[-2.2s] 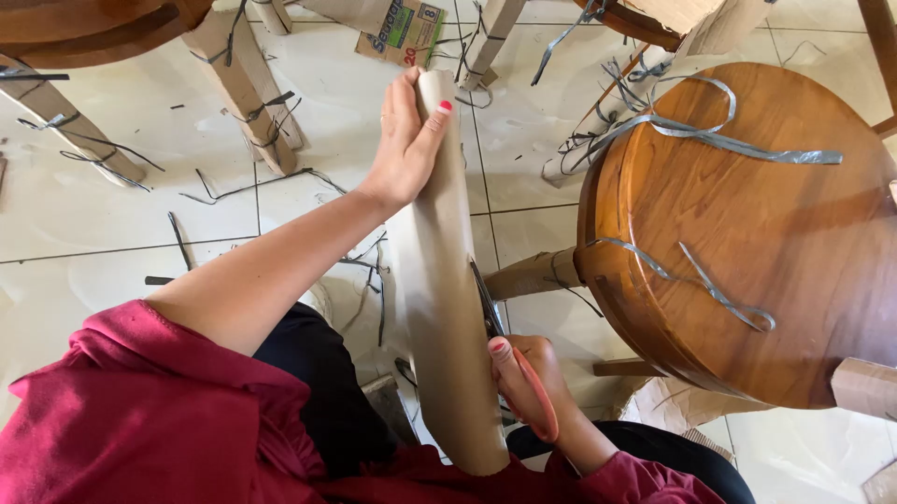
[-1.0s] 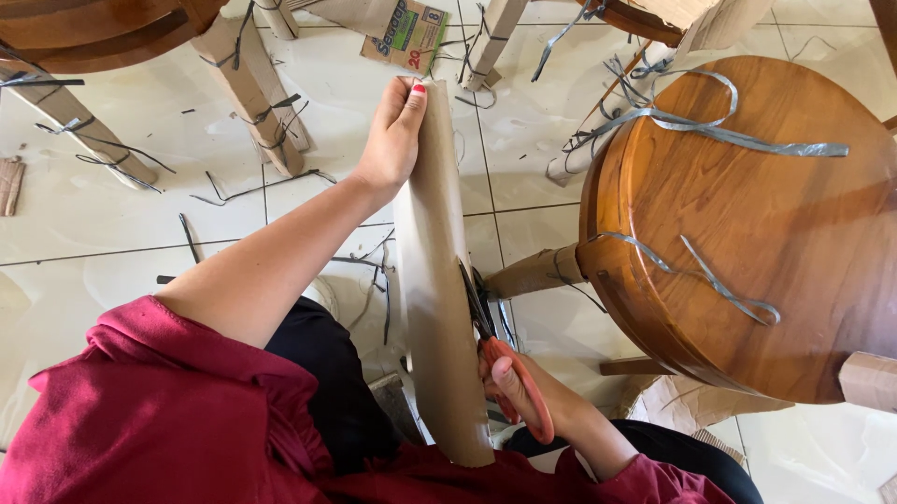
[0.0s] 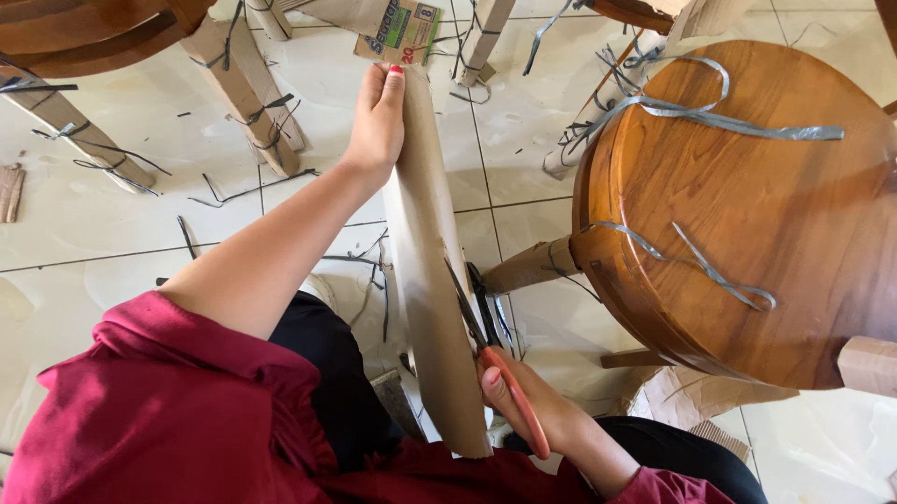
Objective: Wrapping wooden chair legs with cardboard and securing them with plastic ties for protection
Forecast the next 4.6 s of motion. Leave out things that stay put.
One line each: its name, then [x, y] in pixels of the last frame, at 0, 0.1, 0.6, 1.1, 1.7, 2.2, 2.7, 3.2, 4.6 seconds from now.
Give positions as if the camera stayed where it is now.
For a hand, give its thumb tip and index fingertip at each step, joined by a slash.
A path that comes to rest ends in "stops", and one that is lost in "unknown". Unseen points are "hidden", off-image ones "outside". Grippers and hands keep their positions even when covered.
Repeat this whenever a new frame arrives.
orange-handled scissors: [489, 353] [488, 352] [488, 354] [495, 340] [501, 338] [497, 338] [494, 340] stops
cut corrugated cardboard strip: [432, 266] [432, 270] [437, 283] [450, 287] [454, 287] [453, 288] [447, 289] [444, 292] [451, 287]
left hand: [393, 74]/[407, 85] [406, 76]/[421, 92] [412, 86]/[426, 97] [437, 100]/[449, 106] [430, 95]/[445, 99] [432, 98]/[446, 107] [440, 105]/[451, 113] [445, 113]/[456, 120] [448, 107]/[462, 110]
right hand: [485, 371]/[484, 392] [484, 368]/[481, 389] [497, 373]/[492, 396] [509, 351]/[494, 383] [507, 346]/[491, 375] [506, 345]/[484, 378] [505, 350]/[481, 382] [494, 342]/[483, 386] [492, 343]/[474, 379]

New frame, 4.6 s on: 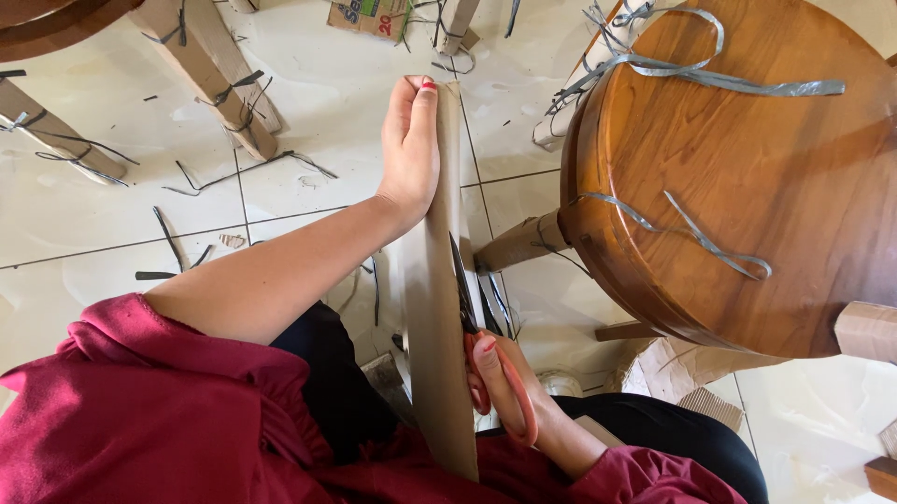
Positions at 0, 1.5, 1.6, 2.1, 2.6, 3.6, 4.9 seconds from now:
orange-handled scissors: [478, 336] [460, 304] [461, 299] [458, 282] [456, 257] [463, 214] [456, 220]
cut corrugated cardboard strip: [437, 283] [417, 275] [419, 275] [420, 270] [422, 265] [426, 256] [412, 261]
left hand: [425, 92]/[440, 94] [383, 81]/[406, 83] [384, 82]/[406, 86] [391, 82]/[415, 80] [397, 89]/[417, 70] [463, 116]/[447, 87] [432, 122]/[427, 110]
right hand: [482, 341]/[466, 376] [447, 302]/[463, 346] [448, 299]/[456, 340] [444, 278]/[454, 326] [443, 253]/[457, 303] [447, 196]/[464, 256] [424, 214]/[451, 253]

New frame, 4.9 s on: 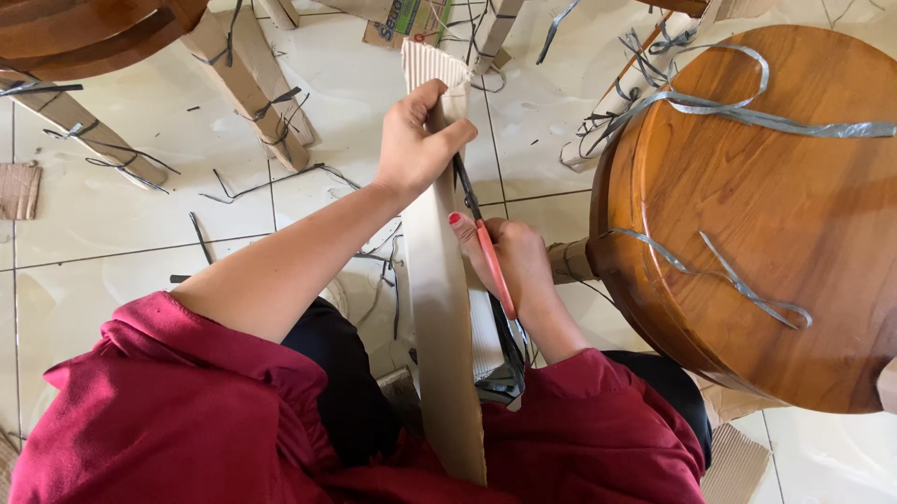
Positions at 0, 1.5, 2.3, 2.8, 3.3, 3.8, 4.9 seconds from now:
orange-handled scissors: [482, 228] [472, 232] [481, 232] [480, 232] [477, 236] [475, 240] [490, 253]
left hand: [463, 131]/[460, 120] [447, 126]/[443, 113] [458, 138]/[452, 128] [459, 123]/[455, 127] [446, 114]/[456, 126] [445, 115]/[452, 128] [425, 96]/[446, 128]
right hand: [451, 221]/[475, 261] [446, 234]/[474, 274] [452, 233]/[483, 263] [457, 233]/[482, 275] [462, 231]/[474, 280] [455, 235]/[472, 284] [500, 229]/[487, 287]

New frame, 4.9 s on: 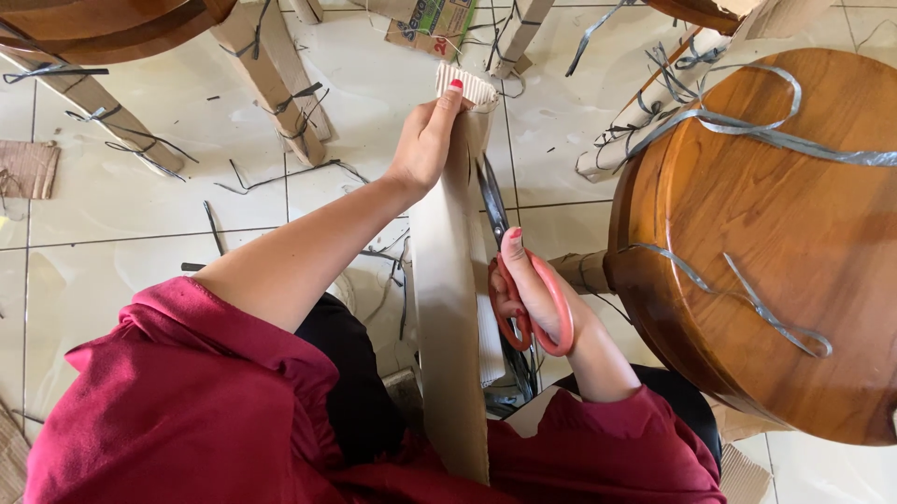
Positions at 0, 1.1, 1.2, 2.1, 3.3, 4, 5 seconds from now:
orange-handled scissors: [509, 252] [518, 214] [519, 213] [522, 312] [526, 345] [538, 353] [573, 286]
cut corrugated cardboard strip: [447, 274] [466, 277] [467, 277] [534, 60] [760, 191] stops
large curled cardboard sheet: [489, 336] [489, 336] [489, 336] [489, 336] [489, 336] [457, 247] [490, 212]
left hand: [451, 91]/[469, 125] [522, 148]/[522, 89] [525, 148]/[521, 89] [518, 19]/outside [644, 179]/[600, 146] [470, 264]/[497, 254] [513, 171]/[517, 173]
right hand: [521, 229]/[503, 286] [499, 194]/[502, 253] [499, 196]/[502, 252] [519, 309]/[548, 331] [508, 351]/[530, 349] [524, 367]/[546, 360] [545, 306]/[552, 300]

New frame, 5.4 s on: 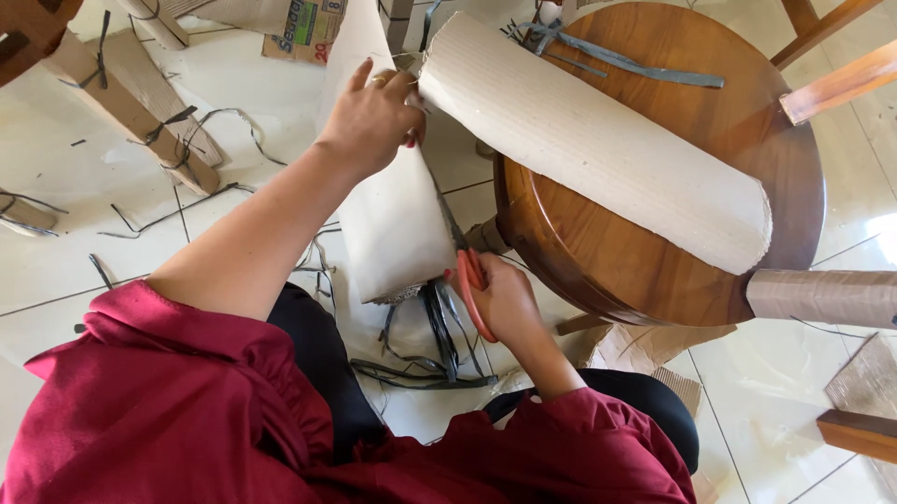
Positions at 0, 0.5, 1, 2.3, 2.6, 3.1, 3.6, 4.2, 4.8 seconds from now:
orange-handled scissors: [464, 258] [420, 273] [404, 303] [400, 288] [386, 259] [384, 242] stops
cut corrugated cardboard strip: [598, 144] [598, 144] [598, 144] [598, 144] [598, 144] [598, 144] [598, 144] [579, 148] [586, 158]
large curled cardboard sheet: [385, 189] [352, 193] [347, 202] [341, 204] [337, 192] stops
left hand: [399, 136]/[415, 137] [373, 160]/[375, 166] [362, 161]/[351, 160] [385, 211]/[373, 198] [394, 222]/[386, 206] [394, 225]/[389, 207] [405, 252]/[399, 236] [503, 282]/[517, 285] [494, 271]/[509, 269]
right hand: [448, 278]/[466, 279] [426, 300]/[441, 296] [415, 329]/[440, 326] [416, 307]/[426, 296] [402, 285]/[416, 273] [403, 300]/[411, 292] [414, 302]/[420, 287] [689, 252]/[769, 250] [699, 263]/[749, 222]

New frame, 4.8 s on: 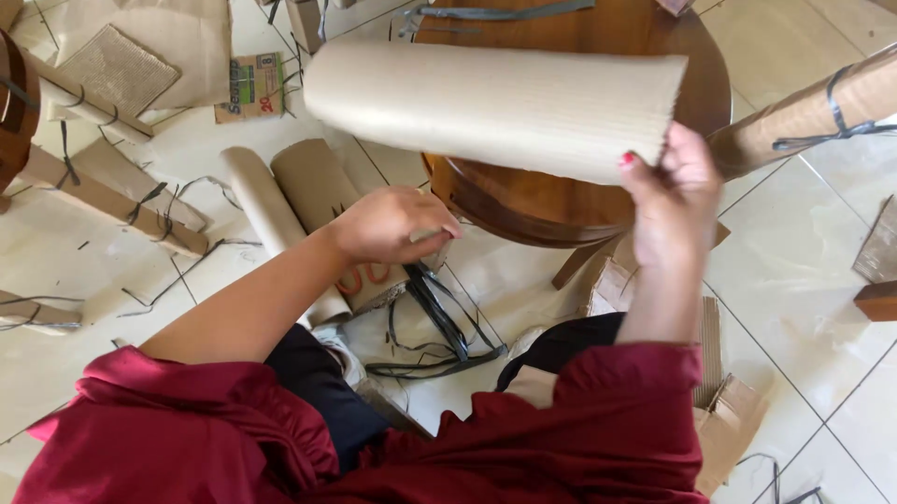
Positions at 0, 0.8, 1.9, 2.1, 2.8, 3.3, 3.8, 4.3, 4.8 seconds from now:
cut corrugated cardboard strip: [498, 109] [566, 288] [496, 330] [504, 329] [398, 274] [410, 235] [429, 251] [442, 217] [444, 225]
left hand: [442, 237]/[454, 231] [517, 247]/[558, 258] [438, 311]/[438, 303] [409, 347]/[413, 304] [378, 302]/[425, 222] [418, 202]/[405, 171] [427, 211]/[384, 135] [407, 241]/[426, 160] [436, 264]/[457, 190]
right hand: [622, 168]/[654, 115] [604, 270]/[603, 265] [462, 384]/[452, 344] [441, 362]/[438, 325] [427, 286]/[424, 268] [529, 218]/[502, 197] [521, 215]/[527, 202] [483, 256]/[527, 191] [490, 248]/[519, 208]

